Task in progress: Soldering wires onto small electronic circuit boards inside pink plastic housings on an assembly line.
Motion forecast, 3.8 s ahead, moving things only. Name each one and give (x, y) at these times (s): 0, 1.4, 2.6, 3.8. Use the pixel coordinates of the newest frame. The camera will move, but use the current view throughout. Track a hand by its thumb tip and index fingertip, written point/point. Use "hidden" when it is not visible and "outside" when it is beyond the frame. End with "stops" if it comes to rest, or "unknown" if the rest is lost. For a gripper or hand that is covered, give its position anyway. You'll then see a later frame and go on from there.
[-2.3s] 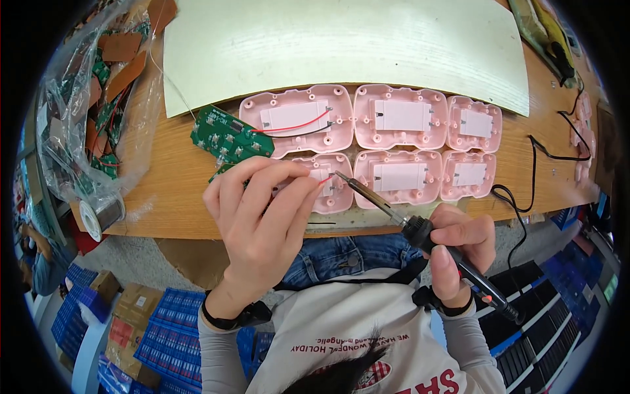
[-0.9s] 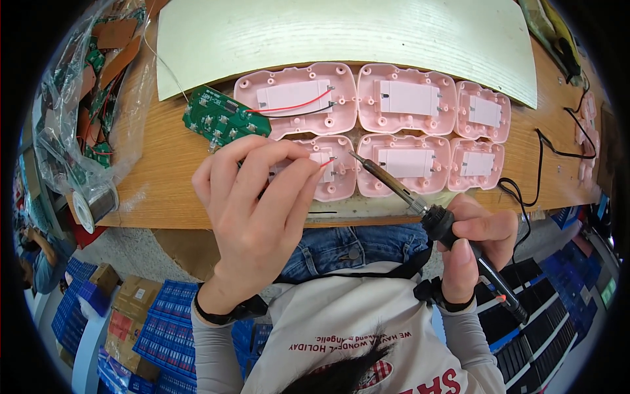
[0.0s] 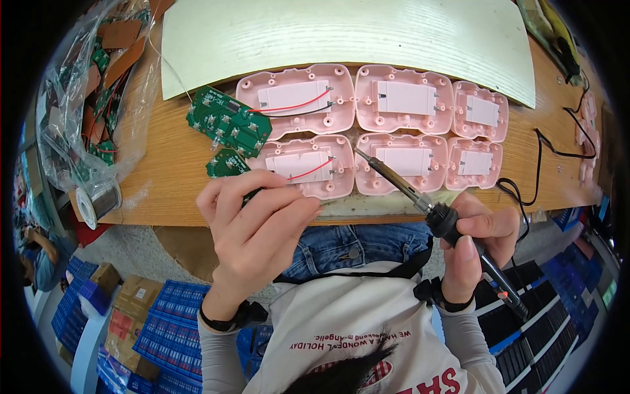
black soldering iron: (448, 225) (425, 237) (432, 238) (561, 156)
green circuit board with wires: (230, 169) (229, 163) (229, 168) (244, 160)
left hand: (307, 215)/(307, 202) (306, 192)/(312, 181) (298, 205)/(310, 180) (246, 84)/(238, 59)
right hand: (449, 243)/(463, 221) (429, 253)/(441, 235) (437, 255)/(449, 238) (562, 166)/(565, 160)

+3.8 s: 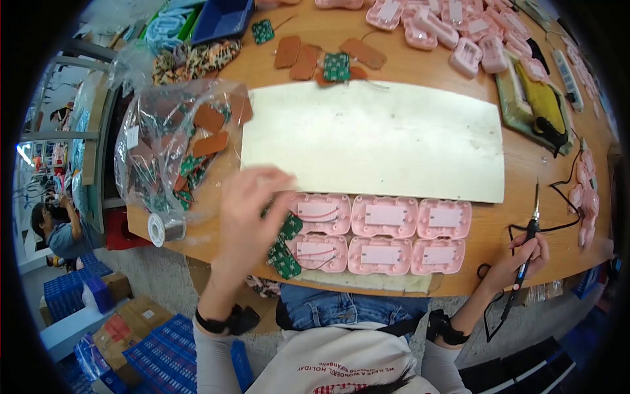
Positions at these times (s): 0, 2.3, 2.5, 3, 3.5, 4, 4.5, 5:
black soldering iron: (532, 232) (458, 255) (457, 253) (454, 253) (452, 253) (466, 257) (483, 260) (476, 260)
green circuit board with wires: (337, 67) (360, 210) (361, 214) (363, 217) (363, 216) (365, 216) (364, 221) hidden
left hand: (290, 197)/(287, 182) (380, 216)/(382, 211) (380, 214)/(382, 210) (380, 213)/(382, 209) (378, 213)/(380, 206) (379, 212)/(380, 206) (378, 219)/(384, 210) (379, 225)/(385, 218)
right hand: (533, 240)/(537, 234) (464, 265)/(469, 254) (465, 263)/(468, 253) (463, 262)/(466, 254) (460, 264)/(465, 255) (477, 269)/(482, 257) (495, 269)/(496, 260) (489, 270)/(490, 260)

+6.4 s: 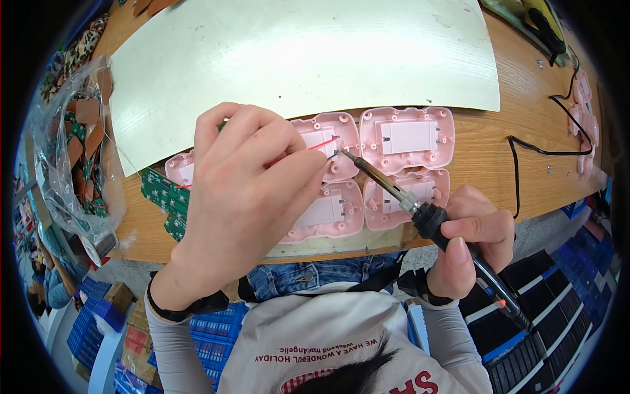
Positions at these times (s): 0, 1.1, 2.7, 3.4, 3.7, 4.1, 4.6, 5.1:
black soldering iron: (433, 223) (456, 224) (535, 142) (501, 166) (540, 177) (484, 176) (477, 173) (514, 185)
green circuit board with wires: (224, 128) hidden hidden hidden (234, 161) stops
green circuit board with wires: hidden hidden outside (301, 187) (362, 172) (360, 205) (361, 209) (324, 230)
right hand: (444, 241)/(452, 224) (474, 250)/(479, 227) (516, 138)/(529, 144) (461, 202)/(483, 199) (495, 202)/(512, 204) (413, 223)/(458, 211) (414, 222)/(456, 205) (440, 224)/(494, 204)

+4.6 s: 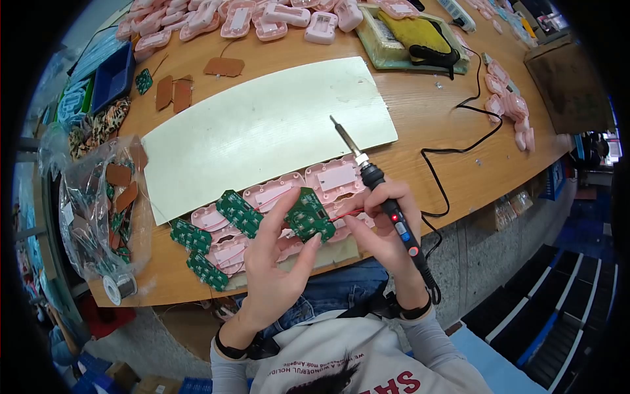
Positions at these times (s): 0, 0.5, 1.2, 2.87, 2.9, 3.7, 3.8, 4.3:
black soldering iron: (373, 178) (396, 173) (366, 192) (369, 250) stops
green circuit board with wires: (309, 216) (292, 233) (263, 247) (247, 222) (247, 222) (260, 243) stops
left hand: (314, 239)/(293, 189) (301, 256)/(278, 210) (275, 260)/(277, 251) (292, 244)/(293, 236) stops
right hand: (348, 221)/(366, 201) (362, 215)/(389, 189) (358, 235)/(366, 215) (375, 261)/(381, 246) stops

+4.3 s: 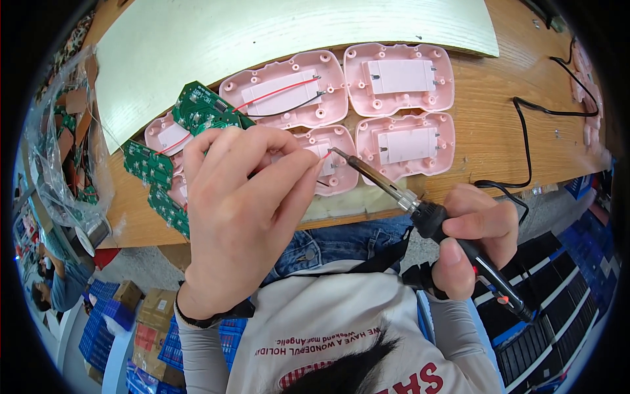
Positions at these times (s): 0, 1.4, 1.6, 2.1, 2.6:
black soldering iron: (433, 222) (491, 207) (490, 209) (450, 236) (432, 237)
green circuit board with wires: (248, 174) (257, 188) stops
left hand: (300, 173)/(301, 164) (283, 194)/(298, 174) (292, 188)/(299, 175) (301, 183)/(306, 172) (299, 180)/(302, 169)
right hand: (438, 246)/(456, 224) (509, 237)/(517, 215) (507, 236)/(517, 216) (451, 263)/(475, 236) (434, 260)/(454, 238)

